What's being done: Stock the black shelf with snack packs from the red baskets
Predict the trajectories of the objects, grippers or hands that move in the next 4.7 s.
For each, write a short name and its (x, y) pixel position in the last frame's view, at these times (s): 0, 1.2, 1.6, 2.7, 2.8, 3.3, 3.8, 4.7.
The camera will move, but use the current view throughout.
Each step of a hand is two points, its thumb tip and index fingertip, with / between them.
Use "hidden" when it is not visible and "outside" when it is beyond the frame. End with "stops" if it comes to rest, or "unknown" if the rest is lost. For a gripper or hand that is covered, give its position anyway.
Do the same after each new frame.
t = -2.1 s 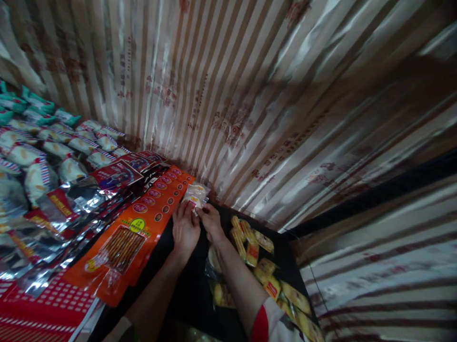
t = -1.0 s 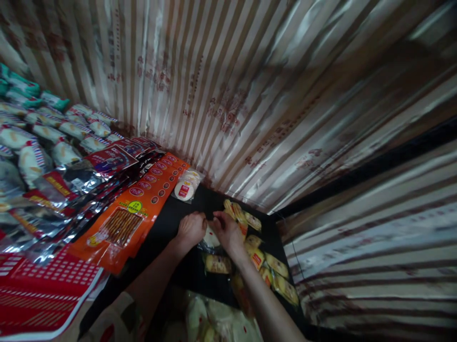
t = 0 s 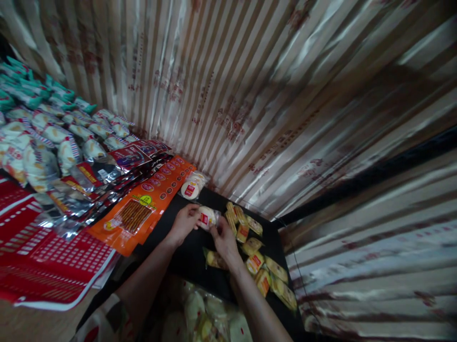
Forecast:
round white rice cracker pack: (206, 218) (187, 194) stops
large orange snack pouch: (144, 205) (144, 205) (144, 205) (144, 205) (144, 205) (148, 198) stops
left hand: (199, 213)/(200, 208) (186, 206)/(189, 197) (187, 204)/(189, 196) (184, 216)/(189, 210) (174, 213)/(178, 207) (145, 205)/(149, 192) (151, 199)/(155, 190) (153, 198)/(155, 191)
right hand: (210, 224)/(209, 216) (194, 194)/(196, 189) (195, 194)/(198, 186) (234, 285)/(228, 276) (228, 290)/(221, 277) (171, 217)/(168, 212) (162, 209)/(164, 203) (164, 211)/(167, 203)

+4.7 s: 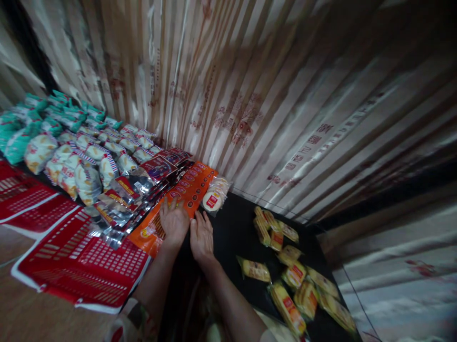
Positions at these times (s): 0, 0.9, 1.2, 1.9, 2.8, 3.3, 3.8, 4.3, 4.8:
round white rice cracker pack: hidden hidden hidden hidden outside outside outside outside (241, 263)
left hand: (182, 208)/(183, 200) (262, 299)/(273, 300) outside outside outside outside outside outside (223, 275)/(225, 251)
right hand: (194, 220)/(195, 212) outside outside outside outside outside outside outside (245, 269)/(241, 264)

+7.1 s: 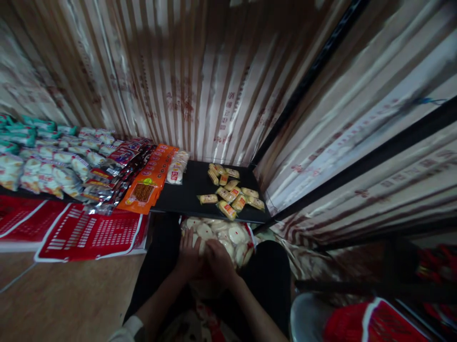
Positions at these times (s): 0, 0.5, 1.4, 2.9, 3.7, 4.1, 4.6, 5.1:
round white rice cracker pack: (202, 246) (201, 247) (199, 225) (182, 212) (176, 182) stops
left hand: (203, 254)/(201, 240) (200, 254)/(202, 245) (193, 219)/(197, 227) (178, 206)/(183, 199) (178, 188)/(178, 182) (177, 186)/(178, 181) (177, 186)/(178, 180) (181, 199)/(188, 199)
right hand: (210, 252)/(204, 245) (210, 247)/(204, 244) (206, 225)/(208, 225) (184, 212)/(184, 218) (181, 182)/(181, 183) (181, 181)/(182, 179) (182, 181)/(183, 177) (197, 213)/(193, 209)

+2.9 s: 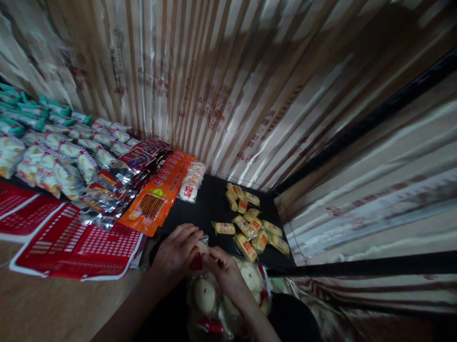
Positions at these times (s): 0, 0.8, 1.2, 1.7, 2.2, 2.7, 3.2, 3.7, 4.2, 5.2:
round white rice cracker pack: (198, 255) (190, 202) (188, 196) stops
round white rice cracker pack: hidden hidden hidden hidden hidden (209, 301) (208, 305) (214, 294) (220, 297) (190, 236)
left hand: (194, 245)/(202, 236) (193, 212)/(193, 204) (191, 208)/(191, 200) (190, 207)/(192, 199) (195, 228)/(203, 228) (203, 301)/(206, 281) (204, 312)/(208, 287) (210, 310)/(211, 301) (213, 290)/(211, 296) (186, 243)/(187, 237)
right hand: (202, 256)/(199, 263) (196, 204)/(195, 203) (195, 200)/(195, 197) (195, 200)/(197, 195) (211, 250)/(206, 243) (219, 302)/(213, 287) (216, 306)/(208, 293) (225, 297)/(217, 290) (230, 285)/(220, 295) (201, 243)/(198, 241)

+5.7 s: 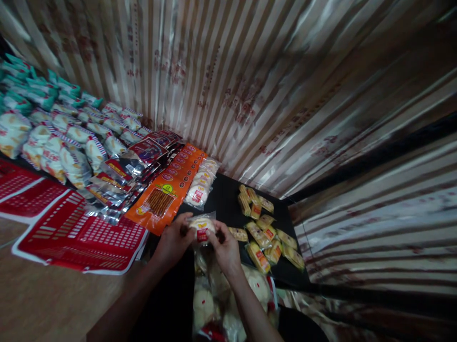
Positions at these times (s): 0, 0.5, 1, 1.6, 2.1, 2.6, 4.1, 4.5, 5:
round white rice cracker pack: (202, 229) (196, 210) (196, 202) stops
round white rice cracker pack: hidden hidden hidden hidden (220, 284) (216, 284) (212, 252) (197, 245) (195, 240)
left hand: (193, 230)/(195, 218) (197, 226)/(199, 212) (195, 220)/(199, 210) (205, 229)/(208, 223) (215, 289)/(221, 280) (212, 290)/(217, 279) (193, 261)/(189, 258) (187, 254)/(188, 254) (186, 242)/(191, 242)
right hand: (208, 231)/(209, 223) (203, 212)/(204, 210) (202, 208)/(206, 203) (214, 225)/(213, 218) (232, 296)/(228, 280) (230, 300)/(223, 282) (222, 262)/(217, 257) (207, 257)/(207, 245) (200, 246)/(199, 233)

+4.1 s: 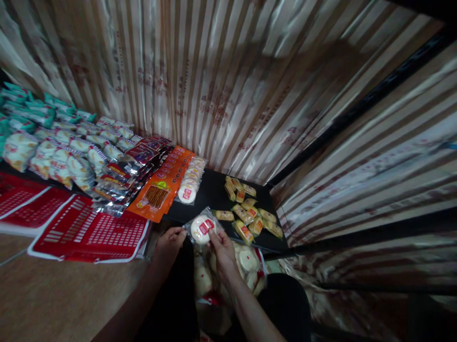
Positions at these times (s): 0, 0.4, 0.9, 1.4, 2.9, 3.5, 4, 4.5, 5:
round white rice cracker pack: (204, 228) (192, 224) (189, 220) (189, 206) (184, 200) stops
left hand: (187, 231)/(185, 232) (182, 228)/(183, 229) (180, 217)/(184, 219) (184, 205)/(187, 196) (184, 216)/(192, 207) (210, 263)/(213, 253) (216, 255)/(213, 237) (225, 245)/(225, 238) (216, 248)/(220, 239)
right hand: (209, 229)/(207, 229) (198, 228)/(199, 223) (192, 221)/(191, 212) (190, 208)/(190, 205) (205, 222)/(202, 215) (249, 262)/(249, 253) (239, 248)/(241, 247) (235, 248)/(233, 248) (232, 254)/(233, 250)

